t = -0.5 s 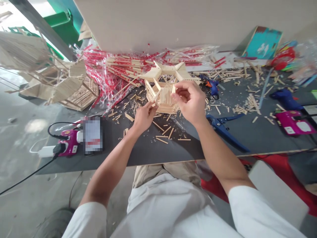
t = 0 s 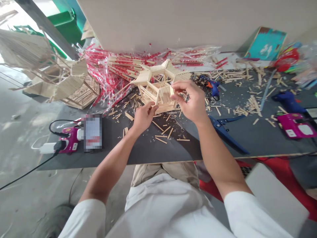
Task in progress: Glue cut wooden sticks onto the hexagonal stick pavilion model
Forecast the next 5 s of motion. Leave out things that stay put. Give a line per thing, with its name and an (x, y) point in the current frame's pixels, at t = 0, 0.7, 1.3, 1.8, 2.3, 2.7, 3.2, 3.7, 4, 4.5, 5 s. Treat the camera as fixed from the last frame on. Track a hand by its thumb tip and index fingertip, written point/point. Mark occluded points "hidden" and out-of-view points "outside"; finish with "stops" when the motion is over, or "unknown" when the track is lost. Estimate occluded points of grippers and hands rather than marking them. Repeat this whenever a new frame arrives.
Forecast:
short cut wooden stick: (172, 91) (163, 99) (161, 100) (160, 103) hidden hidden hidden hidden hidden hidden hidden
left hand: (157, 106)/(156, 109) (157, 107)/(156, 111) (157, 107)/(157, 110) (156, 107)/(155, 110) (155, 106)/(153, 107) (157, 106)/(153, 97) (156, 105)/(156, 97) (155, 103)/(156, 99) (155, 104)/(156, 99) (150, 103)/(156, 97) (150, 103)/(157, 98)
right hand: (173, 96)/(172, 89) (163, 103)/(161, 98) (163, 103)/(159, 99) (160, 107)/(158, 94) (159, 109)/(157, 98) (159, 108)/(156, 98) (157, 107)/(156, 95) (156, 107)/(155, 93) (157, 107)/(155, 94) (158, 105)/(155, 94) (160, 101)/(156, 94)

